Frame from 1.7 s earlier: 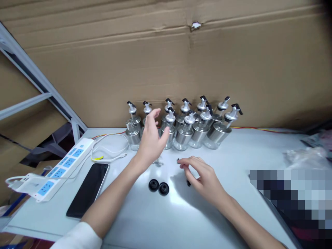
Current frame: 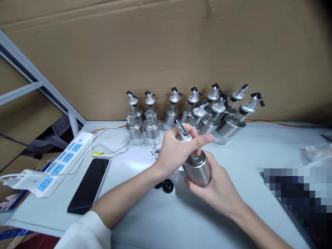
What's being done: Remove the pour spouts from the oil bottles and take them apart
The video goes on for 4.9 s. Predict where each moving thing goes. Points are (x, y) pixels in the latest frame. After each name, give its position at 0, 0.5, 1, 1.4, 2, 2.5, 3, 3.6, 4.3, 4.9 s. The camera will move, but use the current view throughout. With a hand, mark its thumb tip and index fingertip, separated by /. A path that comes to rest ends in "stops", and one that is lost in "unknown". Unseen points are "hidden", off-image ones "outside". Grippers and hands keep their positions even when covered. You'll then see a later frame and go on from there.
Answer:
glass oil bottle with steel sleeve: (198, 169) (214, 185) (199, 182) (191, 175) (191, 177) (193, 174) (194, 175) (180, 132) (171, 136) (171, 138)
silver pour spout with stopper: (184, 135) (185, 134) (180, 131) (184, 130) (184, 137) (166, 122) (178, 136) (152, 113) (174, 127) (176, 128)
black spout lever: (181, 127) (183, 126) (177, 125) (181, 121) (173, 117) (166, 113) (180, 129) (148, 107) (179, 124) (180, 129)
left hand: (224, 136)/(195, 139) (212, 132)/(197, 140) (206, 122)/(195, 136) (196, 115)/(193, 135) (199, 113)/(194, 145) (195, 127)/(177, 130) (200, 153)/(188, 142) (176, 111)/(162, 112) (167, 123)/(176, 123) (171, 125)/(179, 126)
right hand: (189, 177)/(191, 155) (234, 191)/(185, 178) (210, 197)/(184, 180) (183, 186)/(180, 155) (182, 191)/(180, 156) (186, 185)/(182, 159) (196, 183)/(181, 164) (213, 150)/(191, 146) (215, 150)/(199, 143) (213, 150)/(200, 146)

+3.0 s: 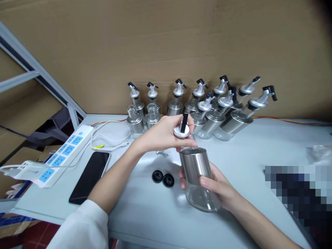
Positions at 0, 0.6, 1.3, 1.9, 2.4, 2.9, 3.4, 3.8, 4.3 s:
glass oil bottle with steel sleeve: (197, 171) (185, 126) (174, 131) (174, 133) (175, 126) stops
silver pour spout with stopper: (182, 131) (155, 105) (177, 121) (180, 122) (169, 117) (165, 118) (156, 112) (158, 111) (177, 172)
black spout lever: (184, 122) (151, 99) (183, 118) (184, 123) (172, 111) (170, 113) (160, 106) (162, 104) (182, 168)
left hand: (206, 149)/(192, 136) (181, 102)/(166, 105) (170, 116)/(179, 118) (174, 119)/(183, 121) (175, 120)/(174, 117) (166, 122)/(170, 115) (160, 114)/(161, 109) (161, 110)/(164, 107) (176, 177)/(178, 170)
right hand: (199, 179)/(183, 159) (218, 146)/(194, 141) (220, 146)/(203, 138) (218, 146)/(204, 141) (217, 146)/(204, 144) (217, 148)/(203, 145) (217, 149)/(204, 146) (216, 147)/(204, 146) (184, 169)/(188, 156)

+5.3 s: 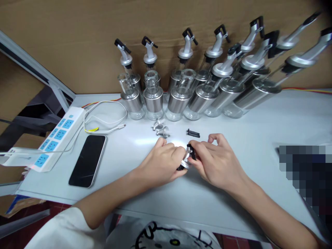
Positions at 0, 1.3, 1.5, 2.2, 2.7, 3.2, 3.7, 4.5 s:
silver pour spout with stopper: (184, 161) (186, 154) (187, 158) (174, 147) stops
black spout lever: (191, 150) (191, 141) (192, 145) (193, 141) (193, 140) (192, 135) stops
left hand: (185, 163)/(180, 162) (199, 166)/(187, 156) (198, 171)/(188, 161) (183, 157)/(173, 146) stops
right hand: (188, 155)/(188, 149) (192, 146)/(184, 141) (198, 148)/(187, 148) (200, 137)/(196, 138) (197, 141)/(194, 142) (197, 137)/(189, 135) (202, 138)/(192, 135) (198, 139)/(190, 132)

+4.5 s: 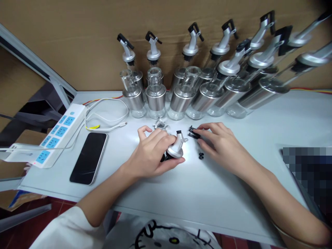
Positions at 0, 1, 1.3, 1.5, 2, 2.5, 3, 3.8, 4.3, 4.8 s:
small black spout tip: (179, 131) (179, 131) (180, 131) (181, 131) (183, 131) (184, 132) (192, 147) (200, 139) (202, 141) (200, 146)
left hand: (186, 157)/(175, 145) (181, 151)/(175, 142) (182, 151)/(177, 139) (182, 151)/(177, 140) (180, 150)/(177, 141) (179, 150)/(177, 141) (173, 155)/(181, 149) (174, 156)/(182, 148) (173, 154)/(183, 146) (173, 154)/(181, 145)
right hand: (200, 139)/(192, 131) (198, 140)/(190, 134) (200, 138)/(192, 135) (200, 139)/(193, 137) (196, 140)/(192, 136) (196, 139)/(191, 132) (194, 150)/(187, 148) (202, 139)/(200, 143) (203, 142)/(200, 146) (204, 145)/(198, 149)

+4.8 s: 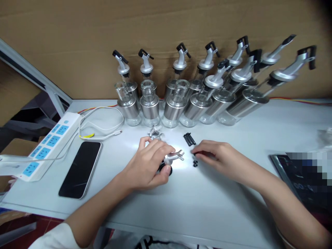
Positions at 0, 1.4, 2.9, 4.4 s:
silver pour spout with stopper: (172, 158) (175, 165) (193, 165) (180, 164)
left hand: (167, 164)/(175, 154) (168, 168)/(176, 164) (182, 169)/(182, 161) (190, 178)/(183, 158)
right hand: (198, 153)/(192, 157) (186, 167)/(180, 163) (193, 151)/(187, 157) (186, 166)/(183, 164)

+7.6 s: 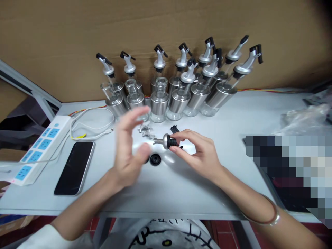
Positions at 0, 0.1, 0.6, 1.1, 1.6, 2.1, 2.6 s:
silver pour spout with stopper: (167, 142) (166, 141) (164, 148) (163, 146) (162, 143) (161, 147) (160, 144)
left hand: (159, 146)/(155, 118) (168, 154)/(166, 127) (169, 157)/(167, 142) (169, 154)/(166, 141) (170, 150)/(165, 139) (168, 155)/(168, 140) (166, 151)/(163, 138)
right hand: (171, 146)/(170, 141) (172, 145)/(170, 140) (169, 150)/(168, 147) (171, 151)/(167, 154) (173, 150)/(166, 153) (168, 144)/(166, 145) (167, 146)/(165, 144)

